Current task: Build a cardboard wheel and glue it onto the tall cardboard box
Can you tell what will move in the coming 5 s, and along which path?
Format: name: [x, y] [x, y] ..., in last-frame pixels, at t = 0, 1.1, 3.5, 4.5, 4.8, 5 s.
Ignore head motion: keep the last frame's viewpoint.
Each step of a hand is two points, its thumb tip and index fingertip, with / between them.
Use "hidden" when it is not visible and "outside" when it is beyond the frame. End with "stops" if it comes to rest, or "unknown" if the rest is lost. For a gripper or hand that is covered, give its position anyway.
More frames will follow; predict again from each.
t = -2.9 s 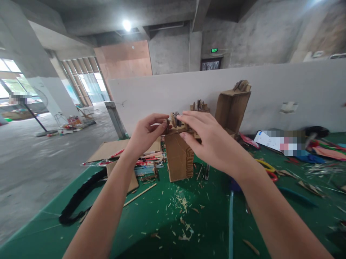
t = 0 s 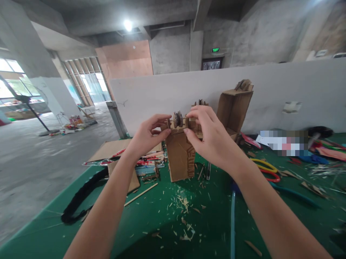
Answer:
red and yellow scissors: [264, 169] hidden hidden [210, 172] [198, 170] [191, 168]
left hand: [170, 131]/[172, 118] [173, 138]/[172, 126] [176, 125]/[184, 117] stops
right hand: [191, 130]/[184, 121] [205, 134]/[201, 112] unknown

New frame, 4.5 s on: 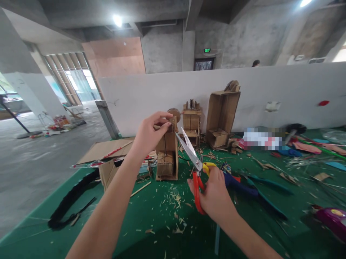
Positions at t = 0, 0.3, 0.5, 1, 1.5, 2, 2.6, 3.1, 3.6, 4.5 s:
tall cardboard box with wheel: [167, 153] [166, 155] [166, 154] [166, 154] [165, 154] [164, 155] [164, 155] [165, 156] [165, 157] [162, 160]
red and yellow scissors: [198, 168] [188, 166] [181, 164] [179, 160] stops
right hand: [193, 180]/[201, 174] [181, 178]/[190, 173] [177, 179]/[186, 172] [173, 174]/[182, 170] [176, 173]/[180, 170] [176, 173]/[182, 168] [177, 172]/[180, 170] [174, 173]/[177, 174] [174, 173]/[178, 174] [167, 173]/[179, 173]

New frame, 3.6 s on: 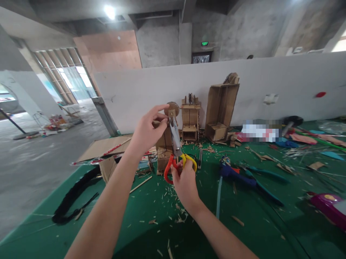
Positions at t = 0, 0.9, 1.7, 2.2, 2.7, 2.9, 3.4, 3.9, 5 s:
red and yellow scissors: [178, 154] [177, 156] [182, 158] [187, 157] [178, 169] [178, 170] [176, 170] [178, 170] [186, 169]
small cardboard piece: [171, 116] [173, 117] [169, 117] [159, 117] [161, 130] [159, 129] [156, 129] [160, 130] [164, 127]
left hand: [166, 121]/[171, 109] [167, 124]/[172, 112] [165, 123]/[171, 110] [154, 122]/[158, 108] [156, 129]/[156, 123] [154, 127]/[155, 125] [154, 127]/[156, 122] [159, 127]/[161, 121] [165, 129]/[165, 122]
right hand: [174, 166]/[178, 167] [167, 166]/[179, 166] [174, 167]/[183, 168] [176, 168]/[186, 167] [175, 181]/[185, 180] [174, 185]/[184, 183] [172, 187]/[180, 184] [171, 187]/[181, 184] [180, 177]/[189, 183]

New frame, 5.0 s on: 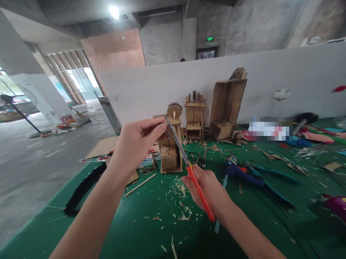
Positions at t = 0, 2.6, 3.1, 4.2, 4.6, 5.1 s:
red and yellow scissors: [189, 168] [275, 168] stops
small cardboard piece: [167, 124] [152, 83] [175, 106] [182, 114] [176, 111] [176, 112]
left hand: [168, 127]/[168, 119] [146, 73]/[149, 69] [174, 108]/[177, 102] [172, 108]/[173, 101] [171, 105]/[172, 101] [171, 104]/[172, 101]

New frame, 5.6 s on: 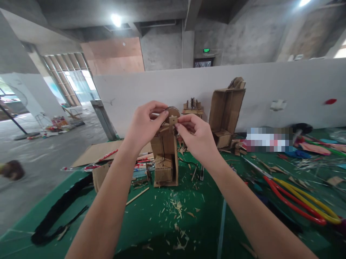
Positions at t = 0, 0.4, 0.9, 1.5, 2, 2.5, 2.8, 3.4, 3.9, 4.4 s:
blue hot glue gun: [258, 189] [258, 189] hidden hidden hidden hidden hidden [240, 185] [238, 178] [242, 158]
left hand: [168, 113]/[169, 109] [167, 113]/[170, 109] [168, 113]/[170, 109] [167, 113]/[169, 108] [167, 114]/[168, 111] [171, 125]/[170, 120] [171, 125]/[170, 119] [171, 125]/[173, 116] [172, 124]/[172, 117] [173, 121]/[170, 115]
right hand: [176, 125]/[176, 124] [176, 125]/[175, 120] [175, 120]/[172, 120] [176, 120]/[175, 117] [178, 121]/[176, 120] [177, 123]/[178, 121] [177, 124]/[179, 122] [259, 197]/[250, 193] [245, 186]/[243, 183] [217, 163]/[210, 166]

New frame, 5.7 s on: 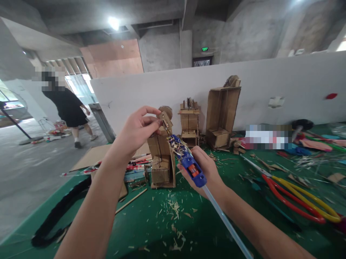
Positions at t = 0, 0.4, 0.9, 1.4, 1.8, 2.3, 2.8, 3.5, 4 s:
right hand: [184, 167]/[188, 168] [185, 165]/[191, 166] [183, 165]/[190, 166] [183, 166]/[189, 167] [183, 164]/[192, 165] [186, 165]/[192, 165] [188, 163]/[195, 165] [190, 162]/[195, 164] [187, 165]/[195, 166]

